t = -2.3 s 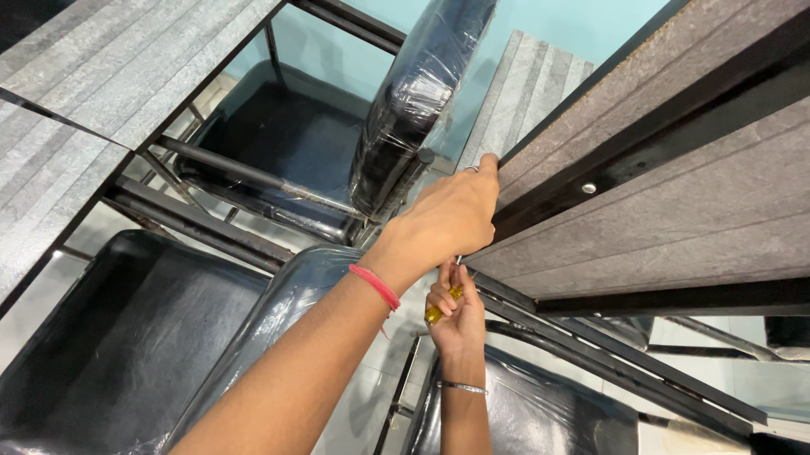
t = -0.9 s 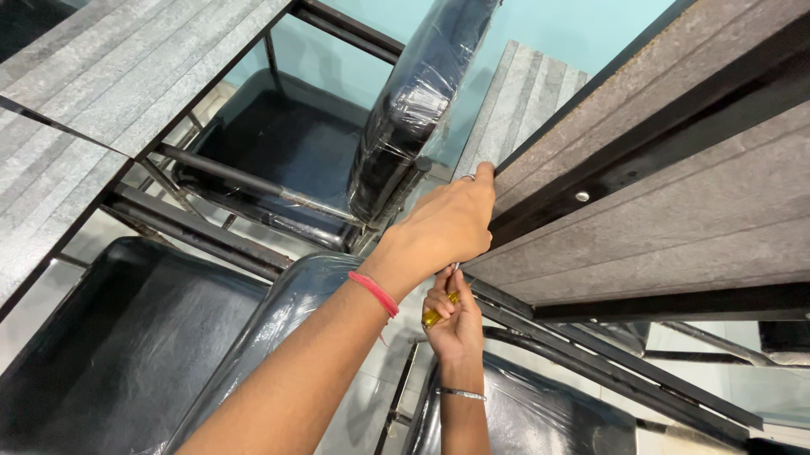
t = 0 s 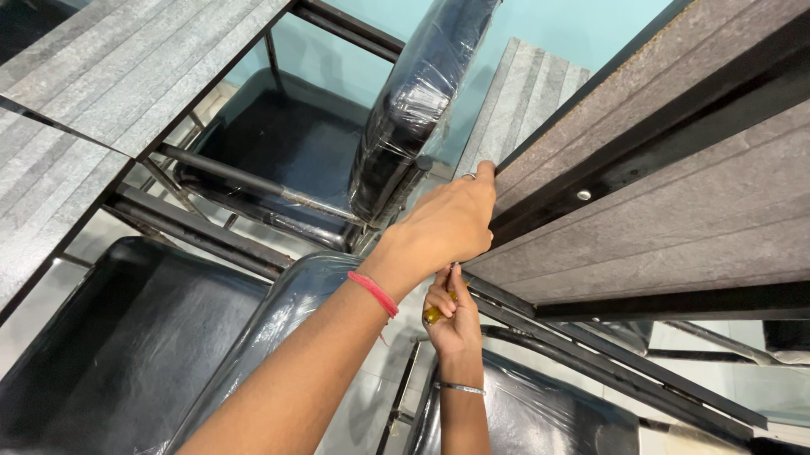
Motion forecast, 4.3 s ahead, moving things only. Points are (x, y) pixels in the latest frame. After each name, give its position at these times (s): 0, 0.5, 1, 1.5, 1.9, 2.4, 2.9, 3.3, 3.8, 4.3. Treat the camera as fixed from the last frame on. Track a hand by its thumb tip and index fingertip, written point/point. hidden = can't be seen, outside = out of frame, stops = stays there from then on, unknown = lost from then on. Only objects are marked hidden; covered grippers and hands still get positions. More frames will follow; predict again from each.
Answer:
yellow-handled screwdriver: (443, 306) (443, 307) (445, 304) (449, 311) (449, 311) (447, 309) (448, 314) (447, 318) (446, 328) (460, 334)
small metal screw: hidden hidden hidden hidden (456, 264) (453, 266) (454, 268) (455, 270) (452, 275) (469, 287)
left hand: (478, 230)/(480, 184) (480, 232)/(479, 183) (476, 229)/(477, 181) (473, 225)/(477, 183) (474, 227)/(477, 183) (473, 227)/(478, 179) (477, 232)/(477, 180) (480, 234)/(477, 182) (489, 238)/(473, 185) (488, 245)/(469, 189)
right hand: (461, 268)/(453, 268) (461, 269)/(454, 269) (459, 268)/(453, 268) (456, 270)/(456, 265) (457, 271)/(456, 268) (463, 270)/(452, 268) (453, 280)/(458, 276) (451, 285)/(457, 280) (455, 293)/(450, 282) (473, 299)/(463, 293)

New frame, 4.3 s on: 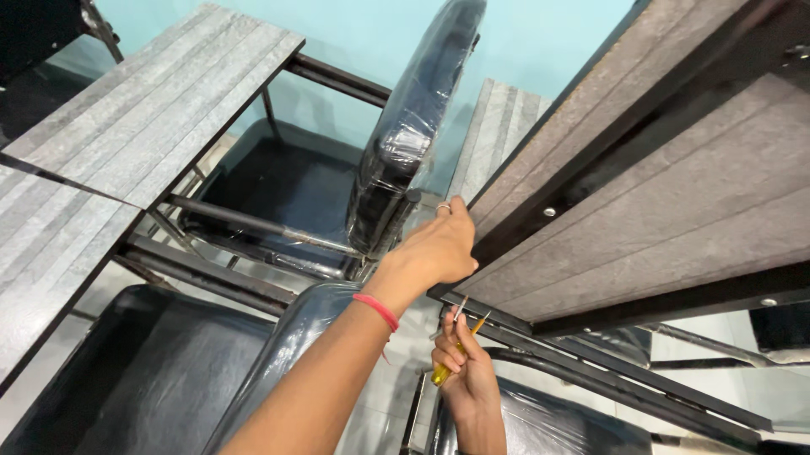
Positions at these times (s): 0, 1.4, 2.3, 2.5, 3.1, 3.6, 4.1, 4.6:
yellow-handled screwdriver: (456, 353) (539, 343) (542, 344) (547, 345) (543, 347) (541, 349) (540, 350) (532, 350)
small metal screw: (461, 307) (524, 270) (532, 280) (532, 277) (533, 279) (529, 280) stops
left hand: (473, 265)/(452, 215) (518, 282)/(510, 276) (522, 286)/(517, 285) (520, 283)/(517, 286) (520, 282)/(519, 290) (517, 283)/(517, 290) (514, 284)/(513, 289) (503, 300)/(504, 300)
right hand: (466, 318)/(455, 313) (551, 316)/(517, 304) (531, 323)/(534, 300) (533, 322)/(539, 301) (530, 325)/(537, 305) (528, 326)/(536, 305) (528, 325)/(538, 303) (520, 322)/(535, 301)

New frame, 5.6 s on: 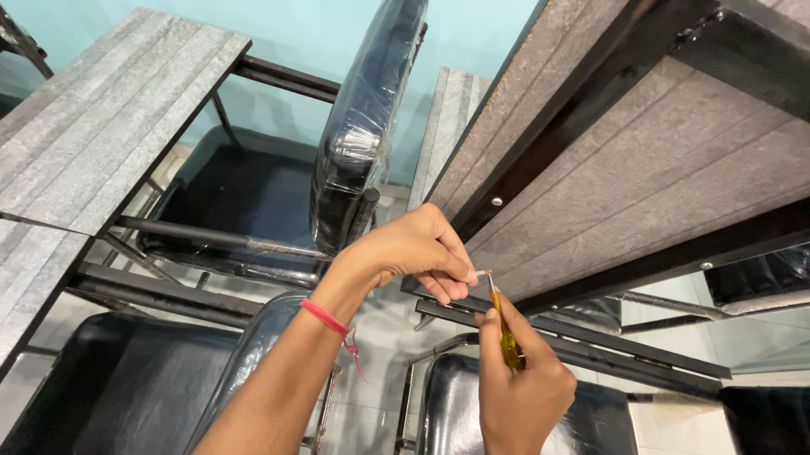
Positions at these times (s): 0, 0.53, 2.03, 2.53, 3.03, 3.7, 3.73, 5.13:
yellow-handled screwdriver: (506, 336) (500, 336) (497, 345) (512, 314) (506, 326) (504, 327) (504, 327) (499, 334)
small metal screw: (483, 272) (480, 273) (506, 243) (511, 244) (505, 247) stops
left hand: (468, 274)/(471, 279) (469, 276)/(468, 279) (489, 257)/(497, 256) (496, 258)/(502, 261) (492, 264)/(496, 260) (492, 260)/(492, 255) (492, 260)/(491, 254) (489, 267)/(486, 257)
right hand: (492, 312)/(503, 292) (484, 313)/(497, 295) (503, 314)/(520, 288) (509, 320)/(518, 300) (509, 315)/(513, 291) (506, 321)/(509, 293) (507, 321)/(510, 294) (502, 327)/(502, 297)

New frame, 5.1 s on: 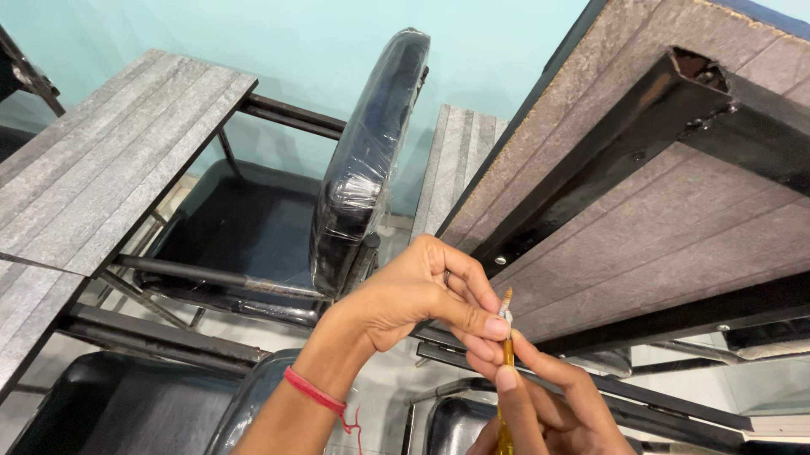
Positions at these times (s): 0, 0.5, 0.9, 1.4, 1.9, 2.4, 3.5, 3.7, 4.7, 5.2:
yellow-handled screwdriver: (506, 392) (507, 395) (515, 398) (514, 400) (511, 402) (508, 395) (510, 374) (509, 368) (521, 377) (510, 374)
right hand: (509, 384)/(509, 350) (507, 382)/(518, 342) (517, 381)/(522, 355) (517, 380)/(524, 351) (514, 384)/(518, 351) (510, 379)/(515, 347) (499, 369)/(522, 336) (498, 366)/(524, 336) (502, 370)/(517, 331) (506, 365)/(518, 332)

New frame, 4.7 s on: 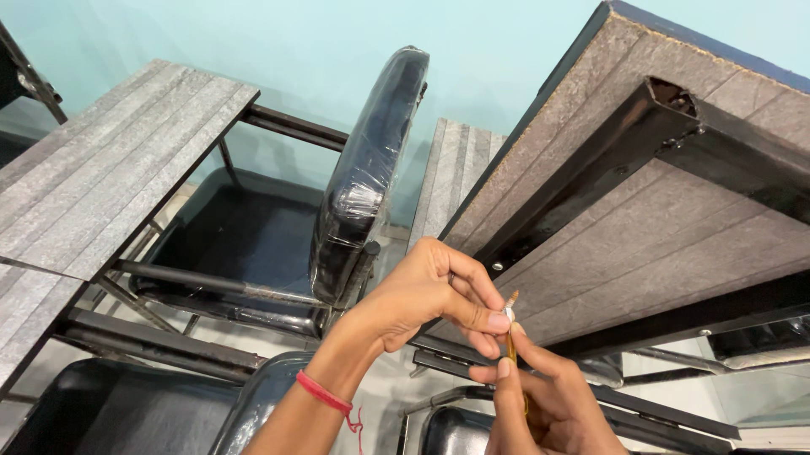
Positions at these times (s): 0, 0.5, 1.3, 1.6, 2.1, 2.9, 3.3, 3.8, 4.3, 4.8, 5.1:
yellow-handled screwdriver: (516, 379) (506, 376) (524, 401) (525, 402) (523, 417) outside outside outside outside outside outside
small metal screw: (510, 301) (512, 306) (507, 314) (507, 319) (508, 336) (541, 440) (531, 438) outside outside outside outside
left hand: (500, 323)/(498, 313) (501, 323)/(500, 317) (500, 337)/(496, 325) (500, 343)/(493, 329) (514, 337)/(508, 341) (528, 354)/(493, 343) (493, 346)/(531, 340) outside/(506, 441) outside outside outside
right hand: (499, 373)/(513, 334) (502, 367)/(513, 336) (485, 369)/(504, 348) (486, 354)/(514, 351) (494, 361)/(502, 356) outside outside outside outside outside outside

